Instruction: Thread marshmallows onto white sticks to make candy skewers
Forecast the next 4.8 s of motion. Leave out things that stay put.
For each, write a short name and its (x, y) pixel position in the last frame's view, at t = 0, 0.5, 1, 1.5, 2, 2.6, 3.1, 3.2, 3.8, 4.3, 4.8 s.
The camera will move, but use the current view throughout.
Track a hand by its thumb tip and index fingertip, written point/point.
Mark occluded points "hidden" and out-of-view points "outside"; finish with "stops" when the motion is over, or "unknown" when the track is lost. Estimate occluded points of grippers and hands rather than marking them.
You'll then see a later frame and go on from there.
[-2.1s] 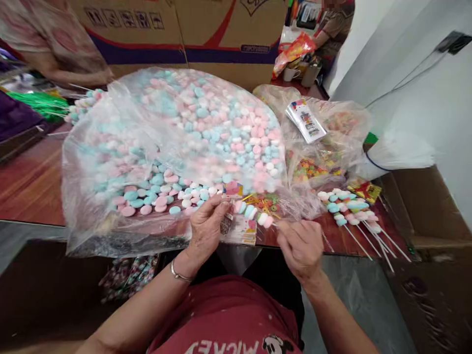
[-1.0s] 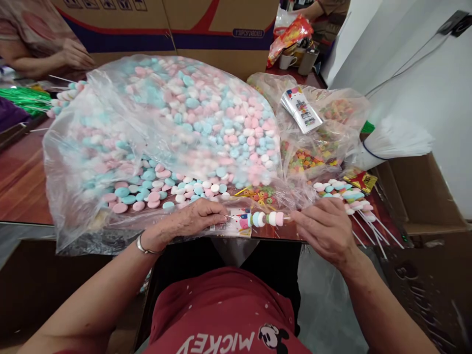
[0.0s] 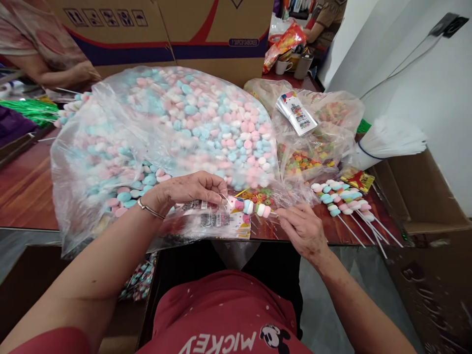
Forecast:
pastel marshmallow skewer: (249, 207) (257, 196) (253, 199) (247, 200) (246, 202) (243, 202) (240, 203) (239, 202) (238, 204) (234, 205) (238, 203)
clear printed candy wrapper: (214, 204) (230, 174) (220, 171) (228, 176) (225, 176) (228, 175) (226, 168) (229, 170) (222, 174) (218, 176) (225, 178)
left hand: (225, 203)/(226, 201) (208, 160)/(245, 191) (244, 175)/(248, 181) (237, 161)/(245, 172) (238, 168)/(245, 178) (233, 165)/(235, 169) (240, 165)/(232, 170) (242, 167)/(235, 173) (218, 159)/(228, 164) (227, 159)/(227, 169) (239, 173)/(233, 177)
right hand: (281, 216)/(273, 216) (279, 218)/(268, 211) (275, 225)/(265, 214) (260, 225)/(252, 226) (262, 226)/(256, 226) (259, 230)/(251, 224) unknown

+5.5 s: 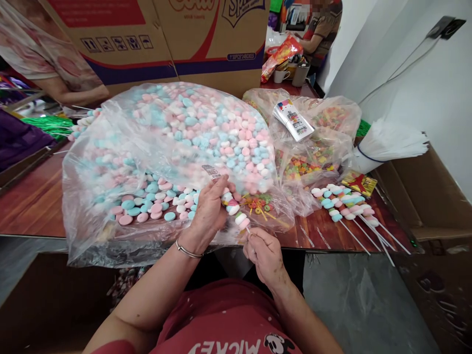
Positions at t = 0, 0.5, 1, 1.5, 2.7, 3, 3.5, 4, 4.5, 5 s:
pastel marshmallow skewer: (235, 208) (235, 208) (235, 209) (234, 212) (233, 210) (237, 205) (232, 207) (230, 203) (234, 195) (217, 202)
clear printed candy wrapper: (219, 185) (216, 183) (217, 186) (222, 191) (223, 194) (229, 186) (218, 187) (228, 199) (232, 192) (217, 202)
left hand: (230, 173)/(229, 181) (225, 173)/(226, 180) (226, 179)/(229, 184) (214, 176)/(230, 181) (231, 184)/(230, 191) (230, 189)/(237, 192) (229, 176)/(227, 177) (244, 194)/(237, 191) (240, 201)/(244, 203) (220, 176)/(215, 188)
right hand: (249, 234)/(243, 243) (252, 235)/(247, 242) (253, 230)/(248, 239) (248, 238)/(244, 248) (244, 235)/(238, 239) (247, 229)/(243, 240) (246, 232)/(243, 243) (246, 232)/(242, 236) (255, 226)/(247, 229) (249, 228)/(247, 238)

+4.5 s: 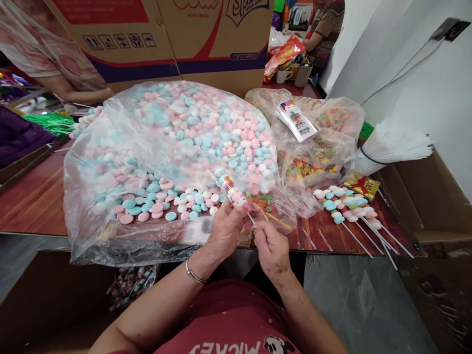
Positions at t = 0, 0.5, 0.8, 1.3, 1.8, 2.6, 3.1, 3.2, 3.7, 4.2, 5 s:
pastel marshmallow skewer: (235, 196) (218, 203) (218, 204) (214, 212) (209, 251) (212, 248) (213, 247) (201, 245) (194, 242) (200, 241) (199, 248)
clear printed candy wrapper: (233, 193) (218, 203) (218, 204) (212, 210) (209, 251) (212, 248) (213, 247) (200, 246) (193, 244) (199, 244) (198, 250)
left hand: (242, 203)/(245, 205) (222, 177)/(216, 189) (232, 186)/(222, 195) (212, 198)/(215, 188) (241, 243)/(235, 257) (242, 271)/(232, 281) (221, 242)/(221, 250) (210, 230)/(209, 238) (203, 224)/(198, 229) (208, 224)/(202, 229) (205, 232)/(201, 236)
right hand: (256, 227)/(248, 230) (251, 229)/(248, 240) (250, 224)/(245, 229) (238, 226)/(234, 234) (235, 238)/(241, 242) (242, 263)/(243, 267) (259, 207)/(251, 207) (251, 203)/(248, 207) (253, 200)/(250, 204) (257, 203)/(249, 199) (243, 204)/(242, 205)

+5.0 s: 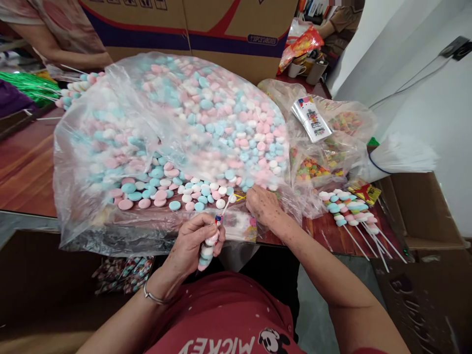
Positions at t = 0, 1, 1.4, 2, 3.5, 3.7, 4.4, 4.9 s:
pastel marshmallow skewer: (211, 242) (218, 234) (212, 234) (234, 232) (245, 191) (242, 204) hidden hidden
clear printed candy wrapper: (210, 244) (217, 236) (212, 236) (233, 234) (246, 189) (242, 202) hidden hidden
gold twist tie: hidden hidden (257, 198) (237, 207) (244, 217) (247, 214) hidden hidden
left hand: (219, 226)/(213, 230) (227, 217)/(221, 221) (221, 217)/(214, 222) (245, 215)/(238, 213) (211, 189)/(246, 204) (219, 207)/(240, 233) unknown
right hand: (251, 200)/(248, 201) (258, 196)/(253, 198) (259, 196)/(255, 198) (248, 213)/(246, 226) (253, 213)/(248, 222) (247, 216)/(241, 225) (250, 223)/(248, 229) (250, 215)/(246, 216)

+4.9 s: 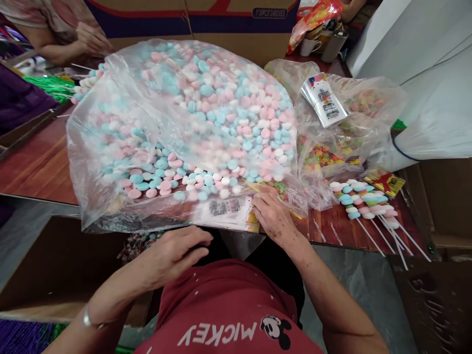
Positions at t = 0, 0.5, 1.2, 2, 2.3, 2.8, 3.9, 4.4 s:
clear printed candy wrapper: (225, 211) (225, 211) (234, 213) (244, 243) (246, 240) (250, 234) (227, 231) (223, 233)
pastel marshmallow skewer: hidden hidden hidden hidden hidden (392, 215) (284, 211) (279, 223)
left hand: (202, 249)/(210, 244) (230, 212)/(240, 209) (237, 209)/(239, 201) (253, 233)/(247, 242) (256, 233)/(253, 237) (260, 232)/(258, 234) (238, 222)/(234, 233) (240, 226)/(230, 235)
right hand: (253, 206)/(249, 207) (254, 201)/(253, 206) (252, 208)/(247, 212) (269, 230)/(271, 245) (271, 232)/(269, 242) (390, 225)/(384, 220) (327, 224)/(316, 216) (323, 225)/(311, 225)

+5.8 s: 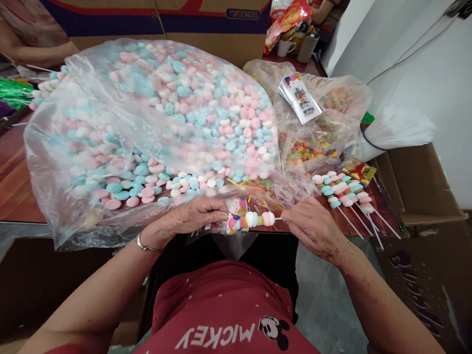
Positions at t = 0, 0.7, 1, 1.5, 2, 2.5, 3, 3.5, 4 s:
clear printed candy wrapper: (214, 222) (211, 212) (219, 182) (225, 190) (222, 187) (222, 178) (227, 177) (216, 183) (220, 182)
pastel marshmallow skewer: (253, 219) (249, 211) (253, 196) (253, 202) (245, 208) (239, 204) (244, 200) (231, 206) (232, 204)
left hand: (226, 215)/(220, 224) (222, 194)/(226, 202) (183, 175)/(234, 185) (228, 245)/(249, 200) (239, 184)/(240, 185) (232, 171)/(236, 173) (234, 191)/(239, 182) (221, 162)/(216, 173) (228, 164)/(233, 167)
right hand: (287, 217)/(282, 222) (280, 218)/(275, 223) (278, 218)/(270, 221) (272, 225)/(263, 229) (267, 229)/(258, 233) (254, 230)/(246, 236) (260, 228)/(251, 229) (249, 232)/(240, 231) (247, 228)/(240, 236)

